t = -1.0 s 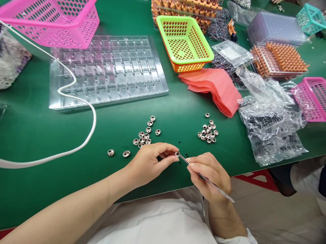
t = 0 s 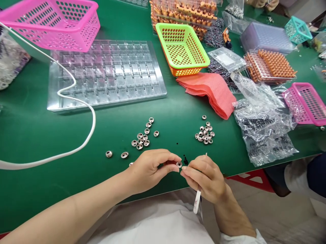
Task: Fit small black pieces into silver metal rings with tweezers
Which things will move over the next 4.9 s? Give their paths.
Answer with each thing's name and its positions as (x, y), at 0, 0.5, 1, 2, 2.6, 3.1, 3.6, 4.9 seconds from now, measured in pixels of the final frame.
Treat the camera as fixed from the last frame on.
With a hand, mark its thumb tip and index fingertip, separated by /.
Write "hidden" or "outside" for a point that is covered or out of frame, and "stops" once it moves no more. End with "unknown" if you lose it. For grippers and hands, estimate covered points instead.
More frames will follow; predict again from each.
metal tweezers: (200, 184) (197, 189) (198, 193) hidden (199, 195) (197, 194) (221, 192) (199, 198)
silver metal ring: (179, 165) (181, 170) (182, 173) (182, 174) (183, 175) (182, 174) (181, 171) (183, 176)
left hand: (179, 164)/(182, 164) (182, 170)/(183, 172) (181, 173)/(185, 175) (179, 174)/(185, 176) (181, 176)/(185, 176) (179, 174)/(184, 177) (183, 175)/(182, 170) (181, 177)/(186, 178)
right hand: (188, 173)/(183, 171) (191, 182)/(180, 177) (196, 189)/(180, 182) unknown

